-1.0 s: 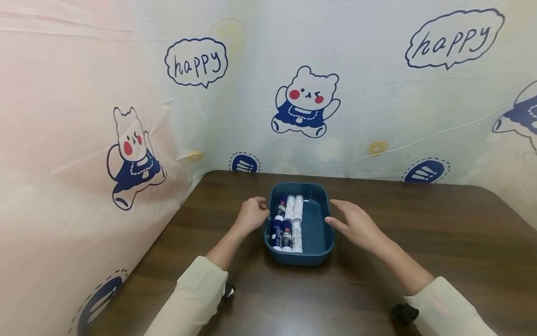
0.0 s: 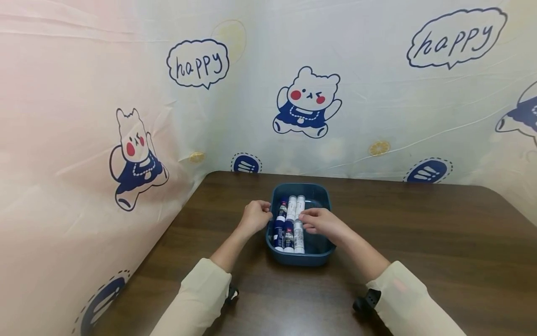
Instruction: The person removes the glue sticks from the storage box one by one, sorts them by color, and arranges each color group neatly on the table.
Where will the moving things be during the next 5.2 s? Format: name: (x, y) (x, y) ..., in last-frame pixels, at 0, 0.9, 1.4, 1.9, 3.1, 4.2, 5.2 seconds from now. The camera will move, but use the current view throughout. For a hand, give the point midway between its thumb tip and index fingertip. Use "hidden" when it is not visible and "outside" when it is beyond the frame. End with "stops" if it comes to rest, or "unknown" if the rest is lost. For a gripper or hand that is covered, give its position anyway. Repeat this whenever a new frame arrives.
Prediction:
white glue stick: (299, 237) (299, 237) (299, 235) (300, 234) (299, 220) (326, 201) (352, 200)
right hand: (293, 215) (290, 230) (289, 237) (291, 233) (291, 215) (320, 197) (347, 196)

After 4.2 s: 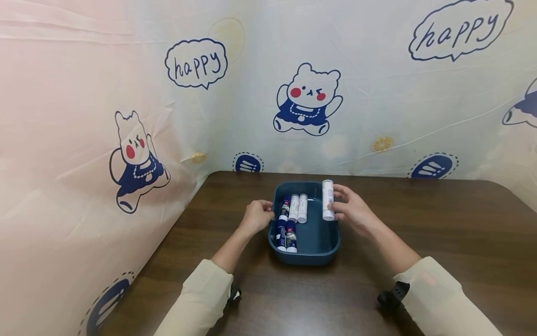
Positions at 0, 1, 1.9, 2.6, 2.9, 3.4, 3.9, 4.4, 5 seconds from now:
white glue stick: (328, 200) (355, 198) (364, 208) (364, 215) stops
right hand: (322, 196) (350, 194) (357, 206) (357, 213) (355, 214) (355, 215) (356, 214) (359, 213) (358, 198)

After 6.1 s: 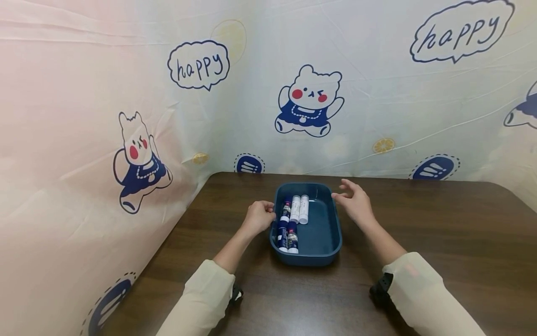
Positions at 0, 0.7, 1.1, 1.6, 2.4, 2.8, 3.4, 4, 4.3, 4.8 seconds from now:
white glue stick: (304, 209) (304, 209) (304, 209) (304, 209) (304, 210) (304, 209) (306, 209) (304, 203) (303, 196) (300, 193)
right hand: (331, 187) (310, 187) (300, 189) (298, 194) (295, 211) (295, 214) (298, 211) (297, 204) (297, 198) (295, 194)

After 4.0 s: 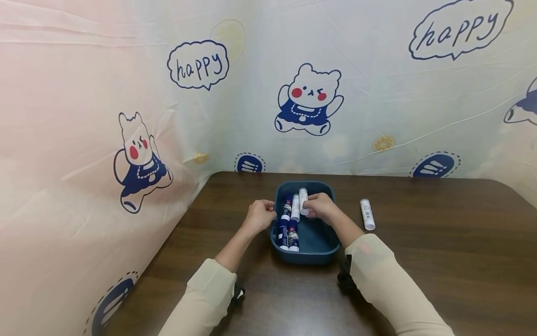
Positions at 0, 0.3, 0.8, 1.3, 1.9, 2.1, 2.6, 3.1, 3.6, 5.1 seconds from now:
white glue stick: (304, 202) (303, 195) (300, 192) (302, 188) (310, 185) (314, 186) (331, 187) (350, 188) (365, 191) (381, 212)
right hand: (297, 203) (297, 197) (295, 193) (297, 190) (306, 188) (310, 189) (328, 189) (346, 191) (362, 194) (377, 215)

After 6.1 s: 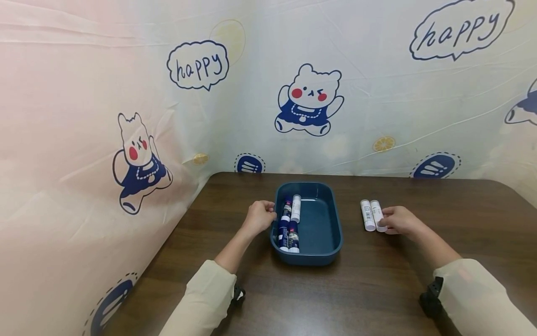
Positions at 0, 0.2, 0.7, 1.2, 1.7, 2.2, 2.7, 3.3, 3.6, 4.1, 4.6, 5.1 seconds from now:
right hand: (374, 220) (373, 220) (374, 220) (374, 216) (372, 203) (357, 194) (342, 189) (321, 190) (313, 190) (300, 192) (291, 193) (286, 200)

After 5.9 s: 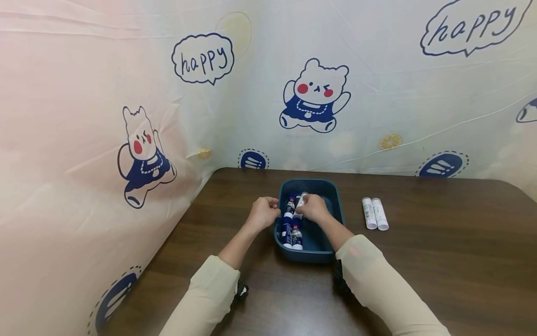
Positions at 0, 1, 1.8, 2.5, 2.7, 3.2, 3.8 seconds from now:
white glue stick: (300, 205) (301, 206) (298, 203) (294, 194) (294, 192) (293, 188) (305, 180)
right hand: (292, 202) (293, 208) (291, 203) (288, 196) (288, 194) (287, 191) (300, 182)

